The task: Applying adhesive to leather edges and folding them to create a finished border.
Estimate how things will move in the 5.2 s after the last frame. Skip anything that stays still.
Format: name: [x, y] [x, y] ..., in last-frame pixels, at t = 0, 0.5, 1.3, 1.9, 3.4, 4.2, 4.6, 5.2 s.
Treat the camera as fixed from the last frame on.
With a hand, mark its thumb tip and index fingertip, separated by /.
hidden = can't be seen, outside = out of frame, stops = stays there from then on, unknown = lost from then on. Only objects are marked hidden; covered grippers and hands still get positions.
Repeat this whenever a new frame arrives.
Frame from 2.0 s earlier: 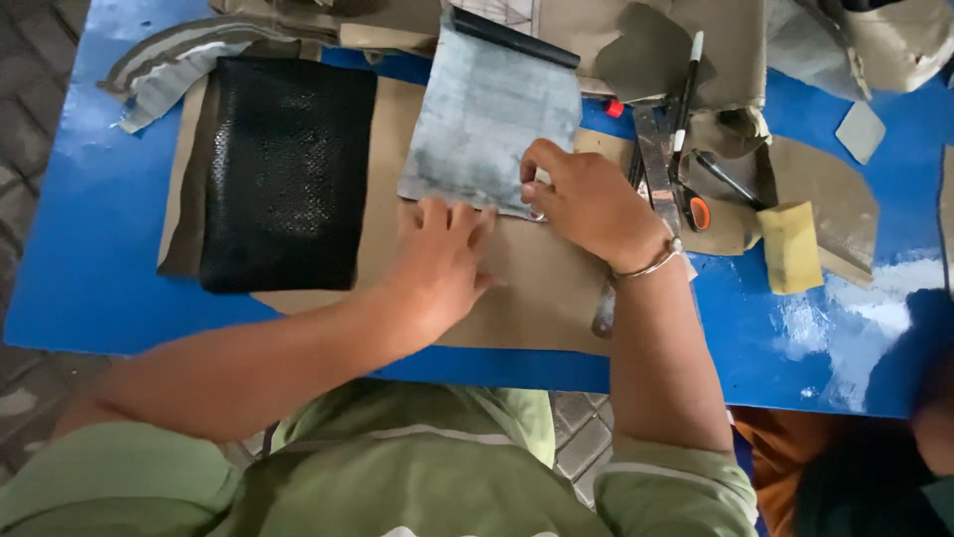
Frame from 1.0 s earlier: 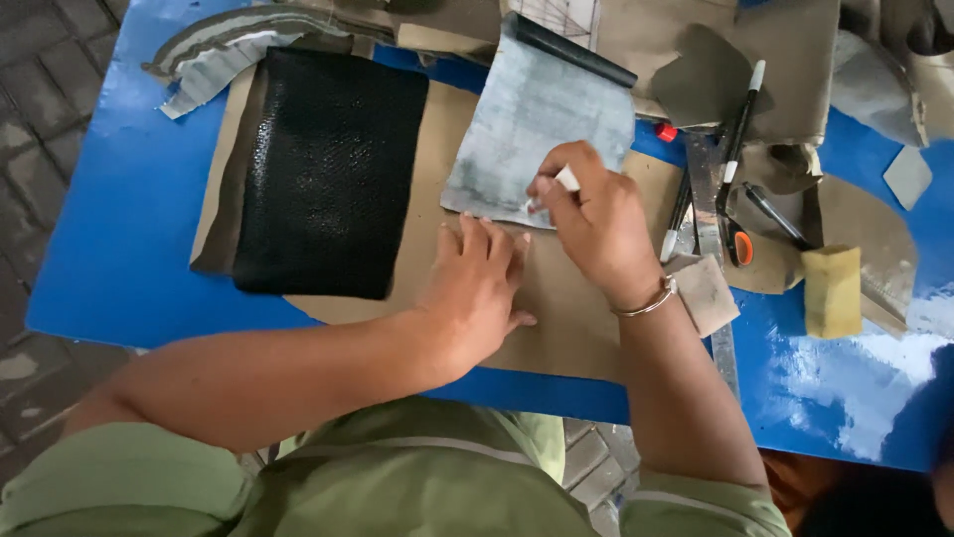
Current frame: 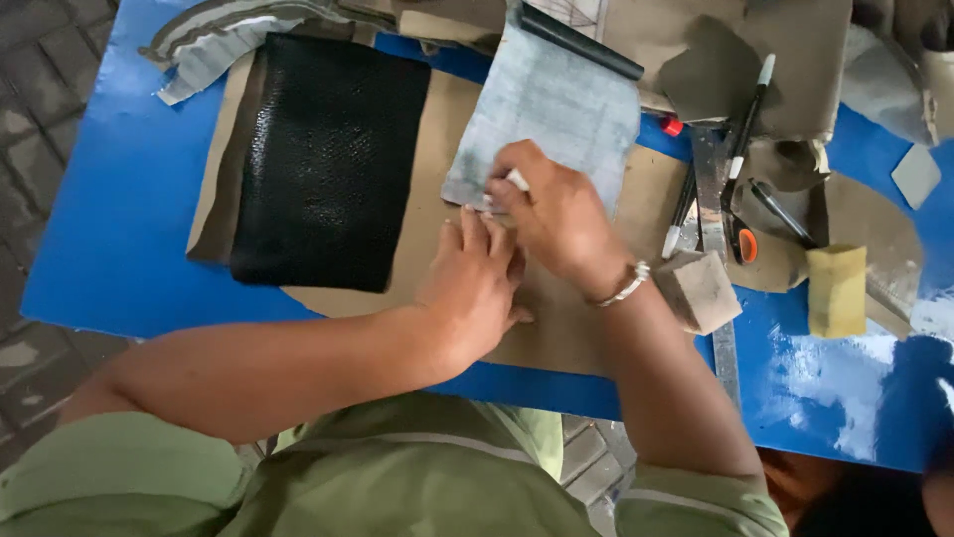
small white glue tube: [511, 183] [559, 185] hidden hidden hidden hidden hidden hidden
left hand: [529, 314]/[513, 250] [523, 296]/[513, 231] [513, 200]/[499, 202] [526, 251]/[522, 226] [551, 286]/[554, 222] stops
right hand: [492, 183]/[489, 173] [550, 194]/[550, 186] [561, 219]/[571, 210] [563, 212]/[556, 206] [589, 223]/[587, 219] [600, 227]/[602, 216] stops

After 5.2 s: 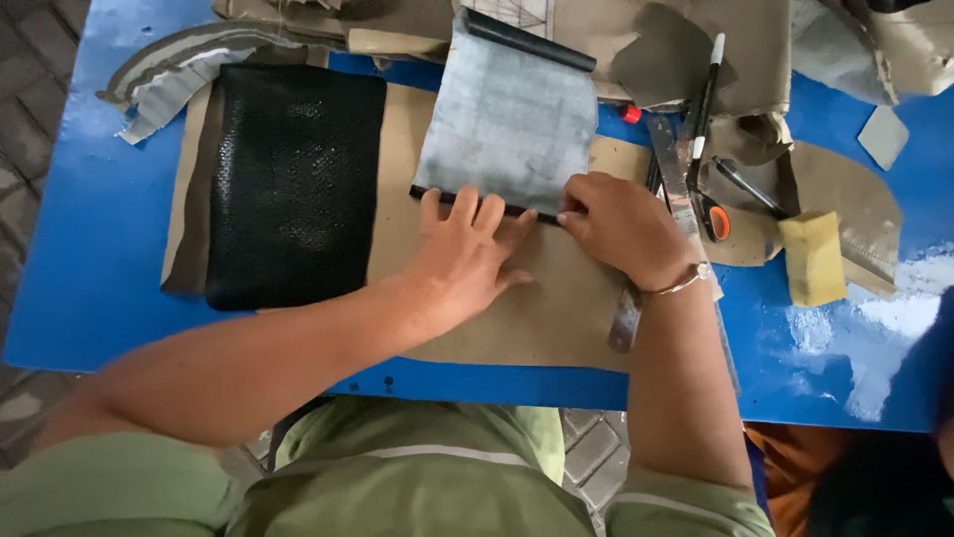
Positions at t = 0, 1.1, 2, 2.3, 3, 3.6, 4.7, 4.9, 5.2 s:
small white glue tube: hidden [534, 148] [480, 159] [514, 158] hidden hidden hidden hidden hidden
left hand: [530, 280]/[527, 217] [517, 296]/[518, 214] [512, 296]/[504, 237] [506, 294]/[510, 218] [485, 207]/[465, 217] [483, 199]/[475, 205] [481, 194]/[474, 207] [478, 195]/[462, 209] [482, 200]/[488, 199]
right hand: [564, 216]/[571, 210] [527, 144]/[513, 107] [464, 165]/[461, 150] [505, 166]/[502, 156] [534, 230]/[544, 213] [536, 217]/[546, 212] stops

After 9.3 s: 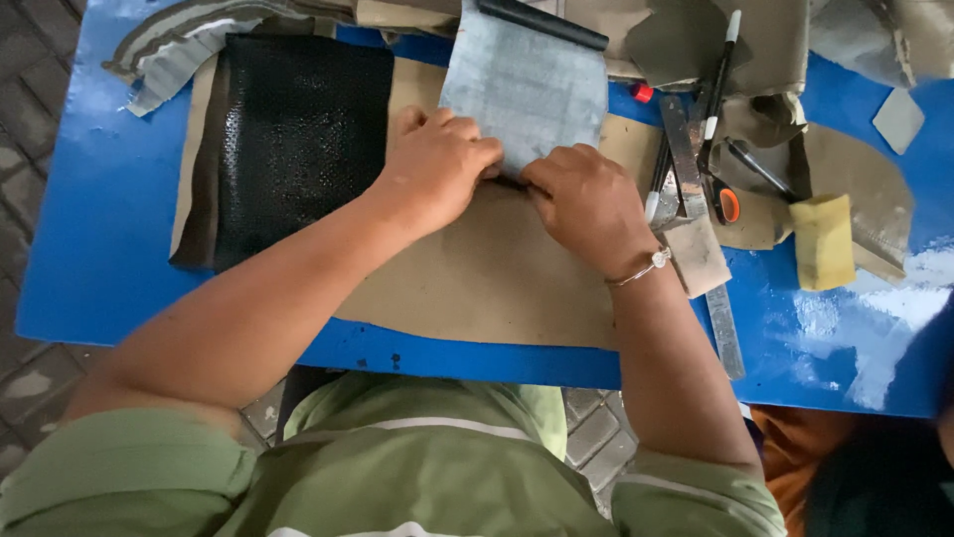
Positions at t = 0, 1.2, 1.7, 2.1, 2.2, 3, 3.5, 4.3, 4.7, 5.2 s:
left hand: [487, 154]/[465, 177] [493, 187]/[502, 192] [520, 187]/[525, 193] [532, 185]/[516, 195] [529, 187]/[520, 194] [528, 190]/[530, 192] [516, 194]/[532, 192] [525, 202]/[543, 191] [527, 211]/[517, 204] [461, 176]/[453, 172]
right hand: [542, 184]/[535, 186] [558, 198]/[561, 193] [562, 190]/[562, 186] [578, 198]/[576, 180] [576, 197]/[574, 180] [578, 192]/[580, 188] [586, 198]/[585, 189] [587, 189]/[588, 186] [557, 189]/[559, 184] [551, 193]/[556, 185]

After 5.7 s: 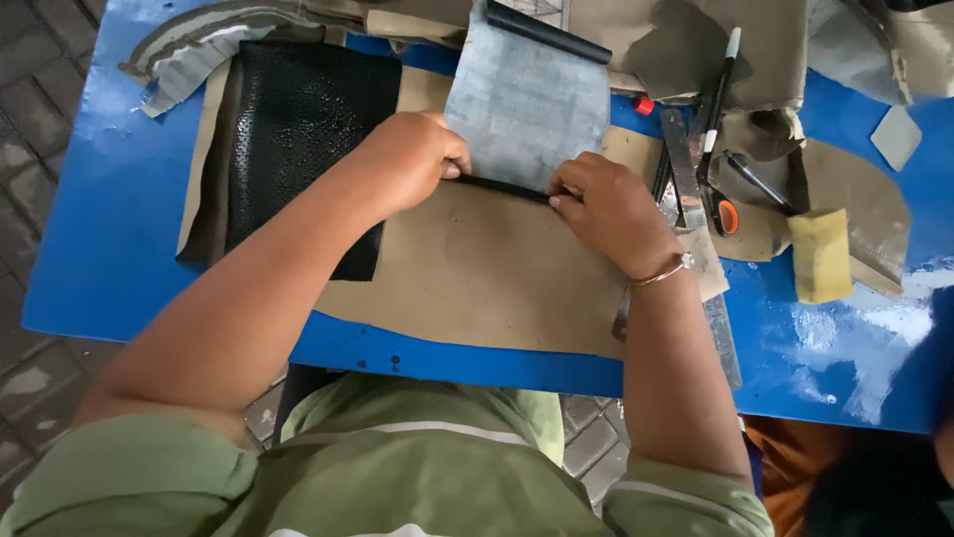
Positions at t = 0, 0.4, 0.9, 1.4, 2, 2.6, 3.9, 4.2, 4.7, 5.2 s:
small white glue tube: hidden hidden hidden hidden [562, 127] [458, 126] [610, 153] hidden hidden hidden
left hand: [457, 173]/[460, 177] [459, 168]/[454, 170] [448, 167]/[449, 182] [518, 245]/[529, 181] [531, 262]/[533, 191] [512, 242]/[483, 196] [525, 256]/[526, 193] [510, 233]/[502, 198] [491, 189]/[485, 192] [489, 180]/[490, 183]
right hand: [555, 204]/[558, 198] [552, 202]/[555, 196] [554, 203]/[555, 197] [552, 200]/[556, 196] [551, 123]/[529, 85] [447, 117]/[439, 111] [602, 162]/[594, 152] [547, 214]/[555, 203] [548, 203]/[557, 195] [552, 191]/[554, 182]

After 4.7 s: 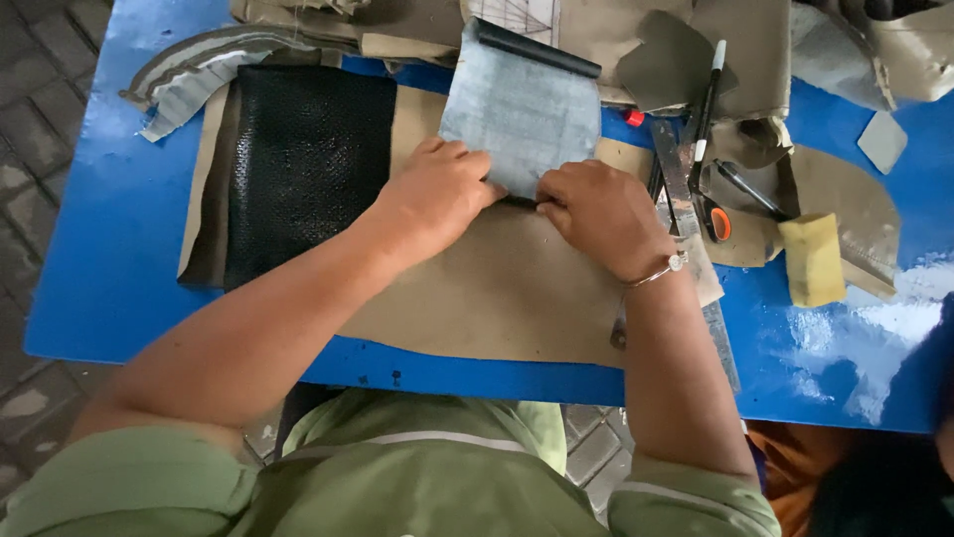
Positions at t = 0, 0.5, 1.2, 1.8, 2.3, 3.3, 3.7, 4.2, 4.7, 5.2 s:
black leather piece with grey backing: [522, 113] [522, 113] [516, 115] [528, 101] [511, 107] [519, 108] [521, 109] [517, 154] stops
small white glue tube: hidden hidden hidden [460, 122] [524, 144] hidden hidden hidden hidden hidden
left hand: [487, 202]/[481, 205] [485, 194]/[486, 196] [521, 248]/[526, 196] [501, 249]/[519, 207] [511, 262]/[527, 197] [504, 201]/[496, 198] [479, 178]/[471, 190] [471, 209]/[465, 223] [490, 218]/[486, 221] [515, 285]/[513, 230]
right hand: [544, 215]/[552, 206] [547, 202]/[549, 194] [558, 159]/[539, 124] [449, 124]/[441, 109] [506, 143]/[502, 130] [554, 208]/[555, 187] [545, 200]/[555, 194] [548, 234]/[546, 230] [544, 227]/[551, 224] [557, 219]/[550, 207]

